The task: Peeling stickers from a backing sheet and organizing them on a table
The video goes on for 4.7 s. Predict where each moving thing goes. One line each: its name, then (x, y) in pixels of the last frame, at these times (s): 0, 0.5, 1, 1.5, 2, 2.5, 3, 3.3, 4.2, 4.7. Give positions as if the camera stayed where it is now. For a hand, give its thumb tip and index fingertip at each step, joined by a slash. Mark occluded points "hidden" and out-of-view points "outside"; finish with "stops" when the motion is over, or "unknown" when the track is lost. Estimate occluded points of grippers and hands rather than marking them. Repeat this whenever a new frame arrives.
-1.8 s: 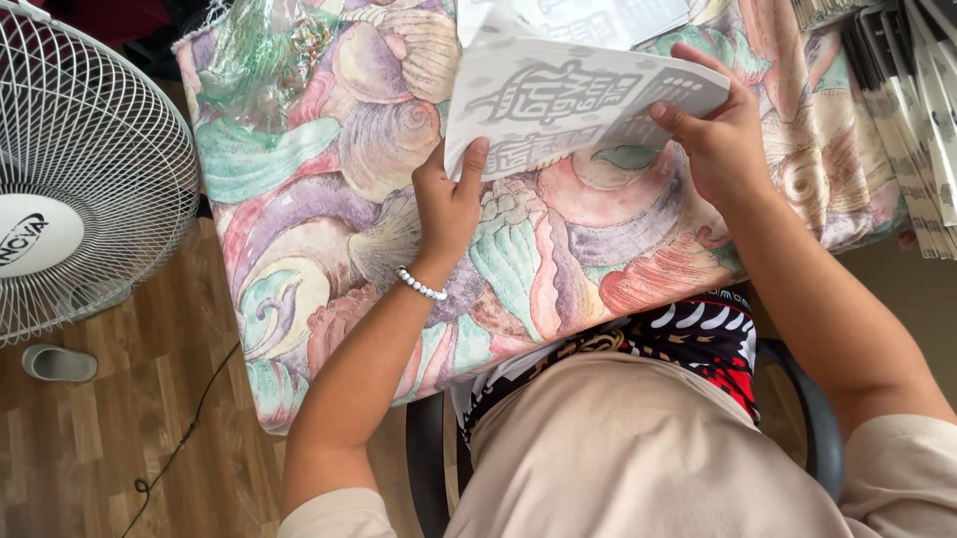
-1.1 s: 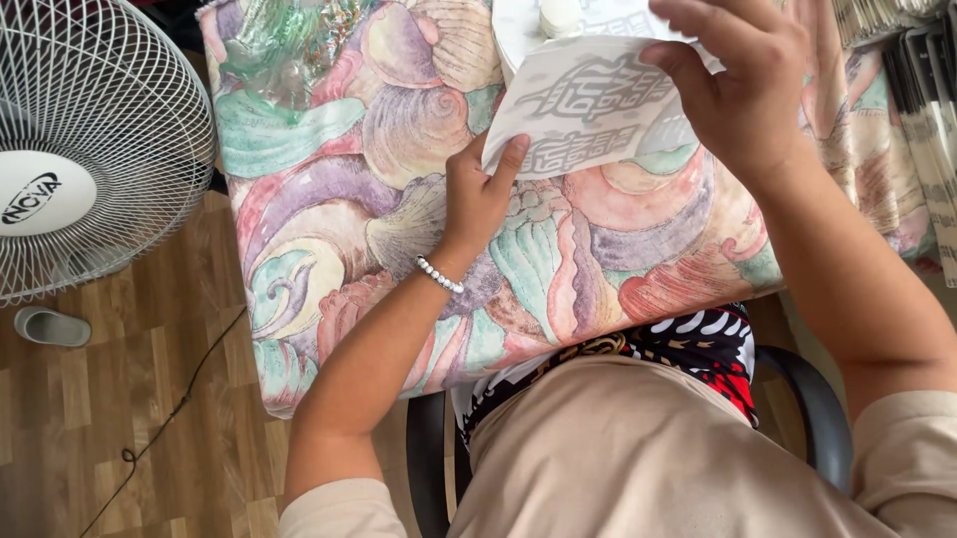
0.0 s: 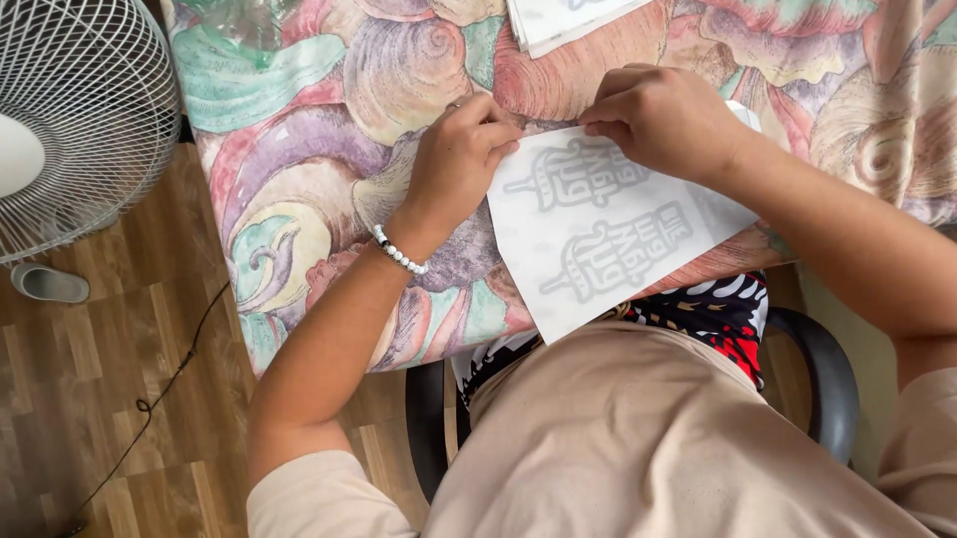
printed shawarma paper wrapper: (613, 217) (614, 218) (606, 222) (607, 223) (616, 222) (629, 216) (632, 220) (632, 220) (630, 217) (633, 208)
left hand: (513, 143)/(520, 136) (484, 137)/(501, 142) (499, 142)/(498, 151) (503, 147)/(495, 156) (503, 145)/(545, 124) (521, 183)/(549, 137) (522, 175)/(576, 131) (530, 172)/(580, 135) (539, 171)/(588, 132) (543, 174)/(586, 124)
right hand: (595, 121)/(585, 124) (632, 121)/(598, 128) (629, 135)/(573, 129) (615, 134)/(541, 139) (607, 138)/(541, 136) (732, 114)/(679, 114) (723, 125)/(642, 123) (712, 126)/(620, 127) (731, 121)/(659, 123) (788, 97)/(770, 86)

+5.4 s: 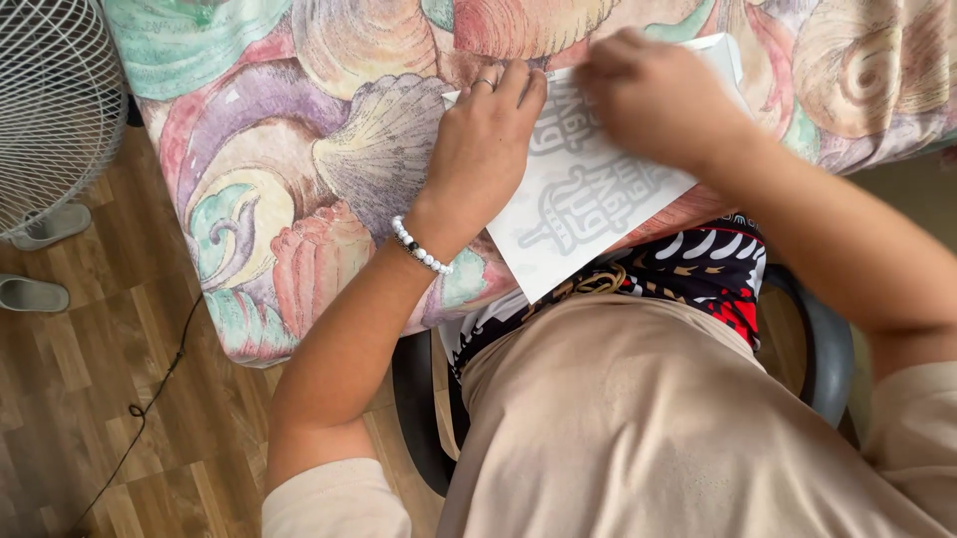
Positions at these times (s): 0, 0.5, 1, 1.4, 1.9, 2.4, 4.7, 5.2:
printed shawarma paper wrapper: (598, 157) (596, 152) (664, 71) (625, 9) (602, 62) (586, 100) (589, 99) (607, 106)
left hand: (510, 112)/(534, 79) (564, 107)/(546, 70) (569, 70)/(556, 69) (521, 66)/(526, 56) (465, 69)/(444, 18) (467, 97)/(471, 88) (458, 98)/(464, 86) (487, 152)/(501, 138)
right hand: (615, 85)/(617, 91) (723, 57)/(709, 62) (805, 17)/outside outside unknown

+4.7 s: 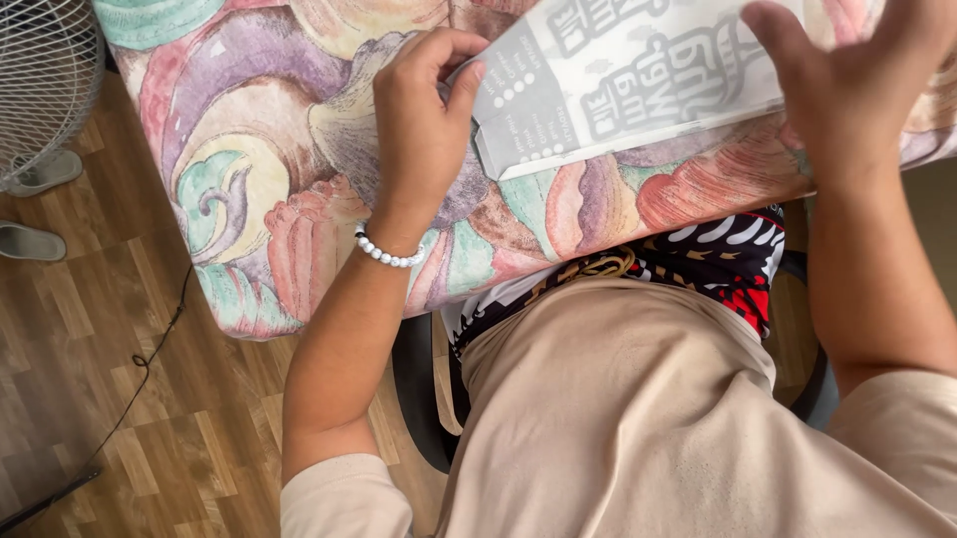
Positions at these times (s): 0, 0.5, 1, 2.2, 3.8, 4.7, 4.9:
printed shawarma paper wrapper: (628, 75) (649, 85) (664, 91) (655, 84) (650, 86) (660, 82) (658, 82)
left hand: (477, 66)/(485, 52) (507, 130)/(524, 115) (517, 175)/(536, 163) (516, 174)/(524, 183) (540, 180)/(603, 127) (546, 154)/(592, 135) (551, 147)/(592, 131)

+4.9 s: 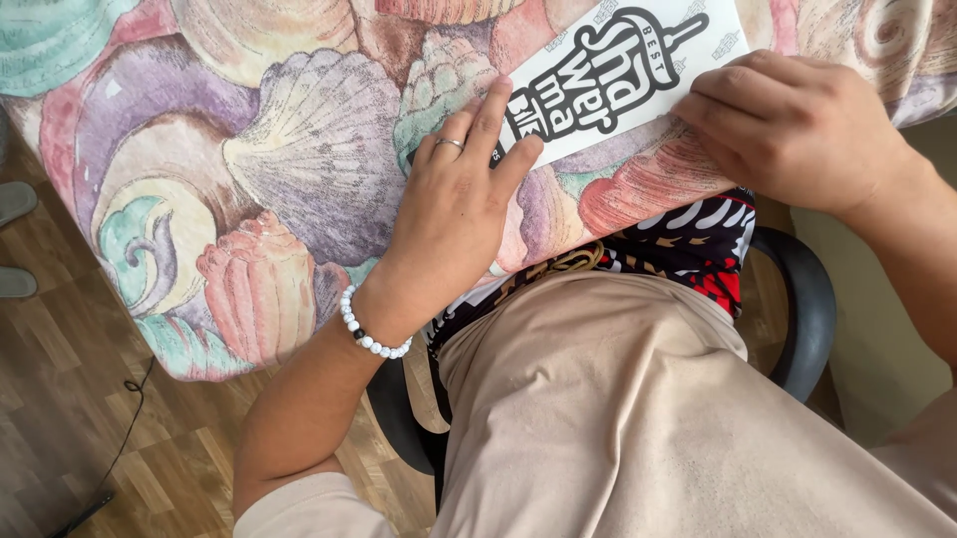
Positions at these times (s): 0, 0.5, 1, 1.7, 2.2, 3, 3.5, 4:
printed shawarma paper wrapper: (595, 87) (584, 95) (599, 83) (589, 88) (639, 102) outside outside outside
left hand: (490, 166)/(531, 145) (487, 176)/(542, 146) (503, 181)/(561, 140) (477, 167)/(488, 152) (511, 108)/(502, 104) outside outside outside
right hand: (699, 100)/(689, 106) (592, 48)/(583, 53) (635, 129)/(659, 129) (561, 81)/(531, 66) (541, 105)/(560, 45) outside unknown

